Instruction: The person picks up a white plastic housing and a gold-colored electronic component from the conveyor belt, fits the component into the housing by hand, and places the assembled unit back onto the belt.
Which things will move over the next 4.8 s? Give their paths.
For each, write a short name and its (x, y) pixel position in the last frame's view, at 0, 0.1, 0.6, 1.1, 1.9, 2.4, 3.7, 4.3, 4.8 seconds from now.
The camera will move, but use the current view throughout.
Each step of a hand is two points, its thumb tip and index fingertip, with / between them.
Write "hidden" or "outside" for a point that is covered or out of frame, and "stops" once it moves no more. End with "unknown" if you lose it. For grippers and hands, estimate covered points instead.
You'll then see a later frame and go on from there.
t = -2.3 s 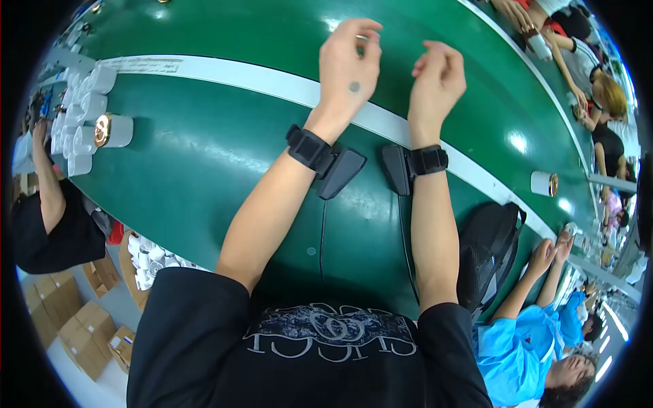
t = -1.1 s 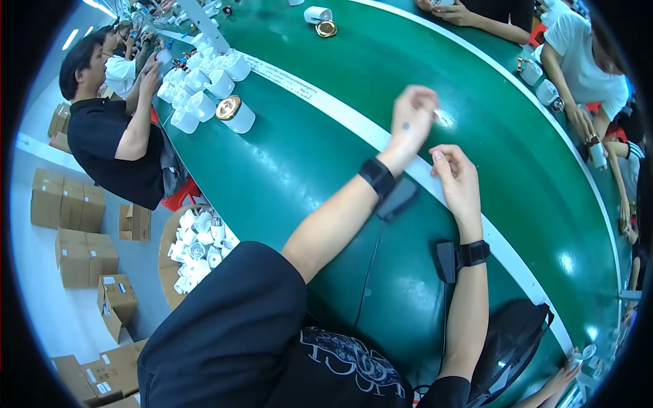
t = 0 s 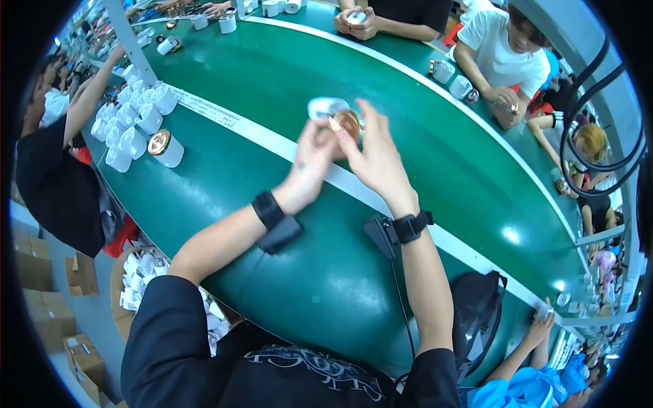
white plastic housing: (325, 109) (331, 134) (370, 245) (355, 246) (364, 255) (365, 258) (374, 252) (377, 236) (442, 203)
gold electronic cap: (347, 124) (346, 146) (354, 224) (347, 236) (341, 239) (353, 249) (367, 250) (376, 243) (449, 196)
left hand: (341, 132)/(337, 122) (356, 159)/(348, 139) (378, 241)/(382, 197) (382, 247)/(390, 218) (384, 249)/(392, 235) (382, 262)/(393, 239) (386, 268)/(399, 240) (396, 246)/(398, 237) (268, 85)/(258, 75)
right hand: (344, 131)/(362, 106) (338, 141)/(351, 120) (390, 194)/(377, 196) (392, 224)/(388, 212) (388, 231)/(385, 212) (390, 254)/(400, 224) (380, 270)/(390, 223) (384, 260)/(382, 211) (441, 204)/(453, 181)

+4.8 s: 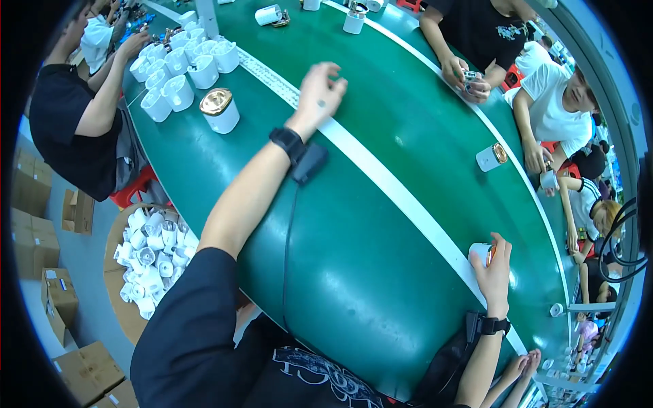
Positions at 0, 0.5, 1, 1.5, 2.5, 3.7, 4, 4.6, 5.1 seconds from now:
white plastic housing: (480, 255) (487, 266) (490, 269) (490, 269) hidden hidden hidden hidden hidden
gold electronic cap: (492, 253) (497, 261) (500, 269) (500, 269) (500, 269) hidden hidden hidden hidden
white plastic housing: (267, 15) (298, 27) (328, 42) (413, 247) (418, 269) (421, 281) (425, 286) (420, 289) (449, 258)
gold electronic cap: (282, 19) (309, 25) (334, 32) (437, 258) (435, 256) (437, 272) (440, 277) (435, 288) (447, 233)
left hand: (345, 81)/(336, 67) (275, 30)/(272, 10) (332, 47)/(320, 38) (402, 260)/(406, 239) (425, 280)/(423, 256) (416, 295)/(430, 263) (415, 297)/(431, 267) (410, 301)/(426, 271) (451, 255)/(441, 260)
right hand: (477, 254)/(494, 235) (484, 269)/(499, 251) (488, 265)/(510, 232) (427, 277)/(436, 231) (442, 260)/(445, 246) (426, 280)/(445, 251) (418, 292)/(445, 252) (405, 308)/(433, 258) (421, 267)/(459, 229)

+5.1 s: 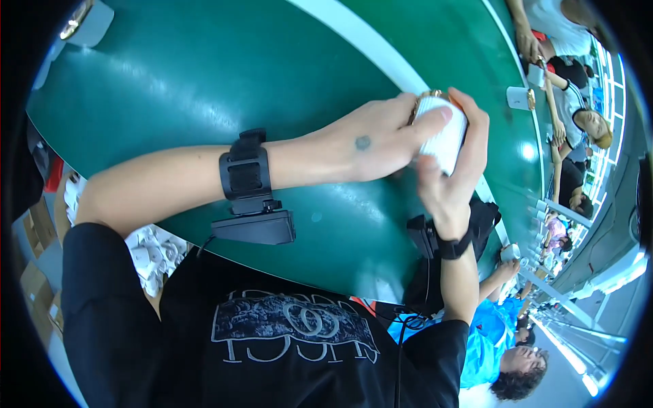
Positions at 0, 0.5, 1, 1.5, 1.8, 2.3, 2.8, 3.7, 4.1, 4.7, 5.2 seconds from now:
white plastic housing: (441, 133) (453, 105) (460, 88) (459, 96) (467, 103) (489, 104) (482, 132) stops
gold electronic cap: (437, 97) (438, 82) (439, 65) (480, 96) (489, 107) (507, 108) (499, 134) stops
white plastic housing: hidden hidden hidden hidden hidden hidden (404, 129) (366, 146) (377, 156) (378, 158) (371, 160)
gold electronic cap: hidden hidden hidden hidden hidden hidden (442, 123) (413, 147) (424, 161) (421, 164) (398, 170)
left hand: (446, 129)/(425, 132) (484, 62)/(442, 68) outside unknown
right hand: (403, 147)/(456, 94) (498, 69)/(455, 68) (521, 70)/(457, 57) (459, 89)/(485, 90) (465, 112)/(487, 117) (479, 115)/(499, 104) (477, 96)/(411, 97) (394, 175)/(398, 122) (405, 197)/(414, 136) (399, 191)/(422, 133) (371, 195)/(391, 129)

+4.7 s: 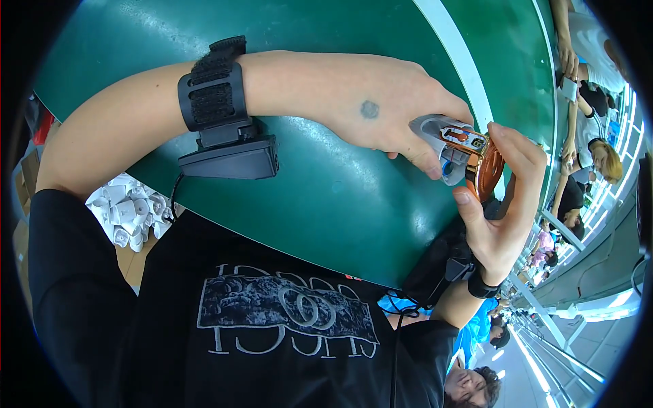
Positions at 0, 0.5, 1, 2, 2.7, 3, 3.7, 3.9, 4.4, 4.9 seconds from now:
white plastic housing: (442, 147) (432, 146) (471, 128) (539, 161) (525, 151) (525, 151) (525, 151) (525, 151) (525, 151) hidden
gold electronic cap: (484, 165) (454, 164) (500, 133) (549, 183) (536, 158) (536, 158) (536, 158) (536, 158) (536, 158) hidden
white plastic housing: hidden hidden hidden hidden hidden hidden hidden outside (465, 50) (450, 95)
gold electronic cap: hidden hidden hidden hidden hidden hidden hidden outside (507, 105) (497, 123)
left hand: (436, 173)/(455, 139) (436, 190)/(438, 154) (486, 96)/(463, 103) unknown
right hand: (450, 187)/(493, 134) (411, 182)/(458, 117) (462, 125)/(488, 86) (541, 168)/(560, 163) (572, 212)/(528, 144) unknown

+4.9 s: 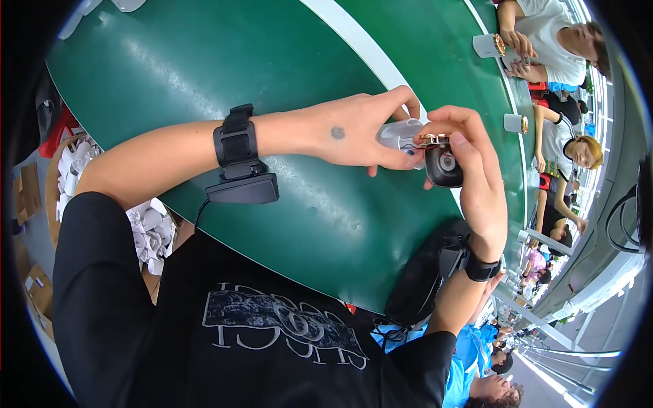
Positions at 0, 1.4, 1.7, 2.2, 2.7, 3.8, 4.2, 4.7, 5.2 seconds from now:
white plastic housing: (402, 143) (405, 168) (406, 170) (405, 168) (406, 164) (398, 164) (401, 166) (409, 150) (386, 140)
gold electronic cap: (443, 162) (444, 161) (441, 164) (440, 166) (439, 168) (435, 176) (431, 174) (429, 161) (403, 156)
left hand: (414, 169)/(408, 129) (380, 177)/(393, 157) (378, 175)/(391, 157) (389, 182)/(410, 147) (390, 181)/(409, 148) (390, 151)/(404, 148) (390, 152)/(397, 142) (402, 175)/(382, 156) (410, 148)/(391, 140)
right hand: (460, 130)/(432, 115) (445, 170)/(445, 139) (437, 181)/(447, 141) unknown

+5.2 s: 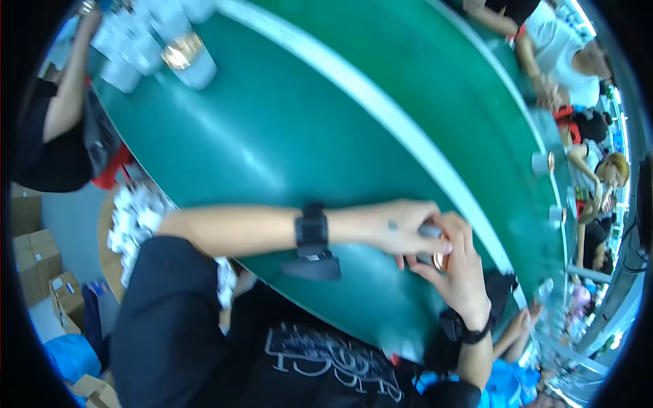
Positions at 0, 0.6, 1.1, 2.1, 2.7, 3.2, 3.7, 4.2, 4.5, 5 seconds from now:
white plastic housing: (428, 241) (493, 197) (506, 211) (506, 211) hidden hidden hidden hidden hidden hidden
gold electronic cap: (442, 255) (507, 199) (518, 214) (518, 214) (518, 214) hidden hidden hidden hidden hidden
white plastic housing: hidden outside (429, 160) (429, 214) (433, 214) (436, 217) (436, 217) (437, 217) (438, 217) (438, 208)
gold electronic cap: hidden outside (465, 157) (462, 198) (466, 218) (475, 220) (467, 224) (460, 221) (457, 222) (464, 226)
left hand: (447, 250)/(434, 236) outside (431, 184)/(421, 143) (437, 210)/(436, 185) (434, 223)/(436, 199) (434, 226)/(437, 202) (435, 226)/(437, 204) (438, 227)/(442, 203) (436, 229)/(441, 204) (442, 236)/(445, 205)
right hand: (421, 263)/(442, 214) (489, 200)/(520, 178) (490, 167)/(456, 157) (493, 192)/(459, 164) (461, 237)/(469, 197) (474, 235)/(485, 199) (459, 240)/(475, 210) (450, 234)/(464, 207) (444, 233)/(457, 204) (438, 229)/(455, 192)

